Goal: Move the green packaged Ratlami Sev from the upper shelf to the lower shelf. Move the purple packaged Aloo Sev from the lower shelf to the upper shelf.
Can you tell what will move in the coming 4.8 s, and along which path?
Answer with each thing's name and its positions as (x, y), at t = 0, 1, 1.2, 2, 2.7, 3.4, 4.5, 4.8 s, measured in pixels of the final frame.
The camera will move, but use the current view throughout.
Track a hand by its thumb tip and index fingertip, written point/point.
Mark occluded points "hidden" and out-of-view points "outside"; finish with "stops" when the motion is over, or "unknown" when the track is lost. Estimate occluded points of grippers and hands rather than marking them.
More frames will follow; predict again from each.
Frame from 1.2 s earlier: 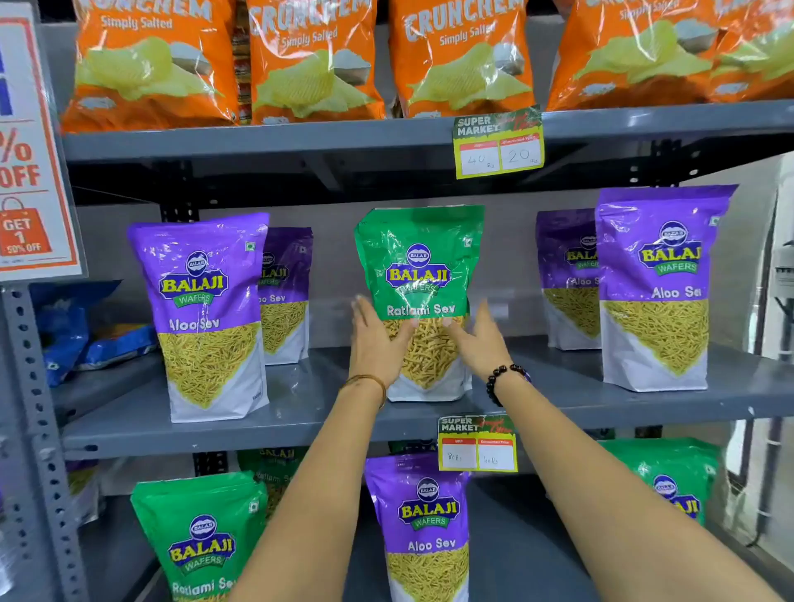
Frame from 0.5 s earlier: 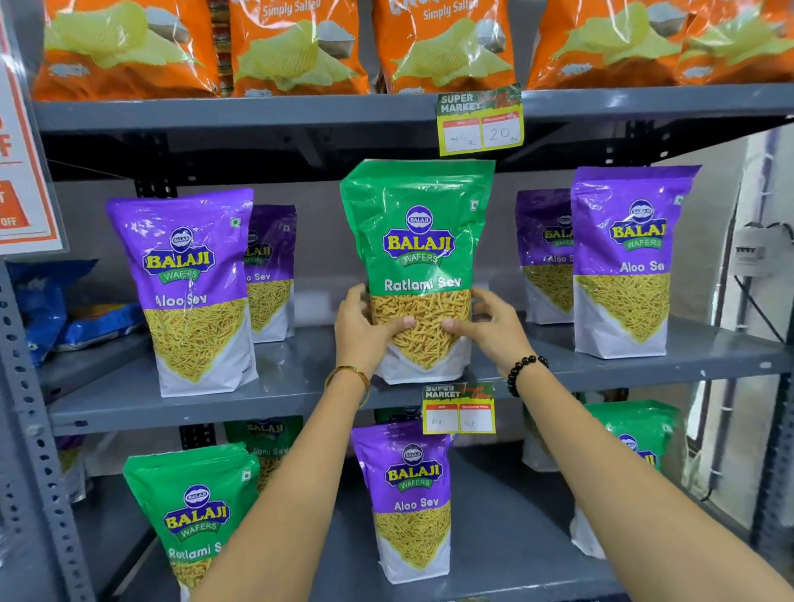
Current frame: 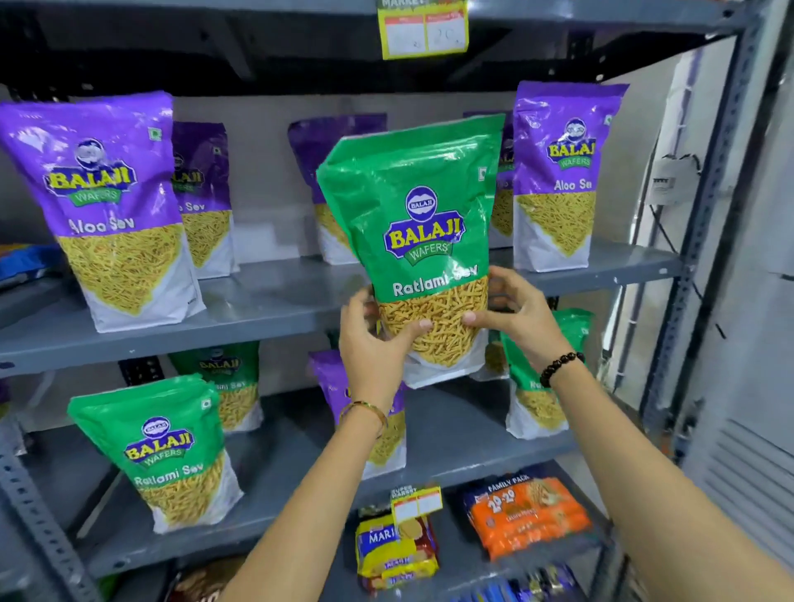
green Balaji Ratlami Sev pouch: (429, 263) (464, 384) (464, 382) (456, 388) stops
purple Balaji Aloo Sev pouch: (347, 397) (347, 397) (347, 397) (347, 397) (370, 406) (327, 421) (349, 209) (350, 210)
left hand: (432, 320)/(386, 287) (457, 423)/(432, 403) (451, 423)/(430, 400) (379, 475)/(350, 466) (366, 457)/(348, 446) (328, 481)/(301, 456) (341, 263)/(332, 248) (342, 283)/(327, 267)
right hand: (462, 320)/(472, 275) (483, 421)/(490, 398) (482, 419)/(491, 397) (408, 459)/(428, 444) (388, 450)/(397, 423) (362, 467)/(361, 446) (378, 248)/(376, 232) (378, 281)/(376, 254)

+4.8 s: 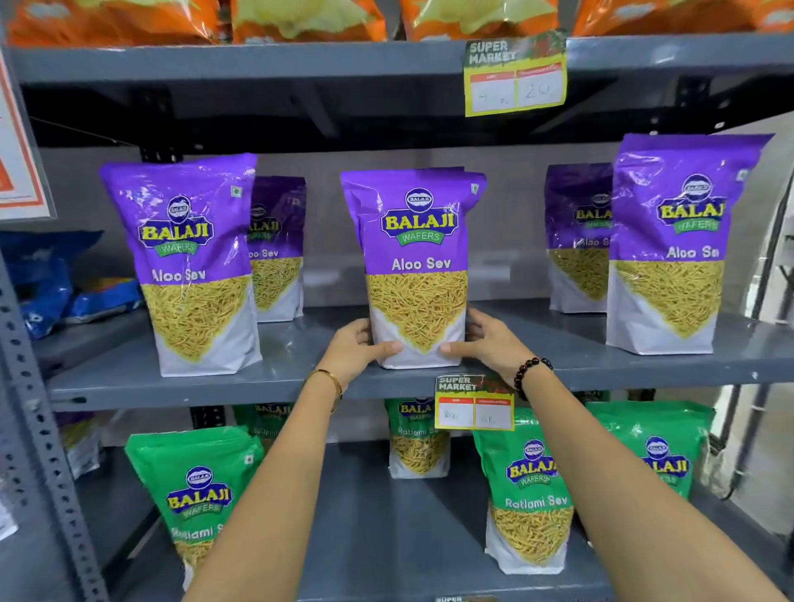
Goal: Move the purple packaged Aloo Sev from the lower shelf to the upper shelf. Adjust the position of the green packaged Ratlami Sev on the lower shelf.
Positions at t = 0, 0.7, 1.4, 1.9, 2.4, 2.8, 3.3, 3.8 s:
green Balaji Ratlami Sev pouch: (528, 492) (528, 492) (528, 492) (528, 492) (528, 492) (497, 479) (426, 486) (425, 486)
left hand: (401, 348)/(387, 326) (407, 348)/(401, 324) (404, 343)/(374, 309) (436, 476)/(404, 435) (496, 533)/(468, 494) (481, 537)/(463, 512) (411, 543)/(392, 523) (411, 559)/(396, 538)
right hand: (440, 350)/(441, 317) (446, 357)/(450, 327) (454, 325)/(485, 300) (526, 455)/(551, 426) (547, 536)/(576, 505) (515, 536)/(530, 504) (447, 551)/(456, 522) (446, 561)/(455, 535)

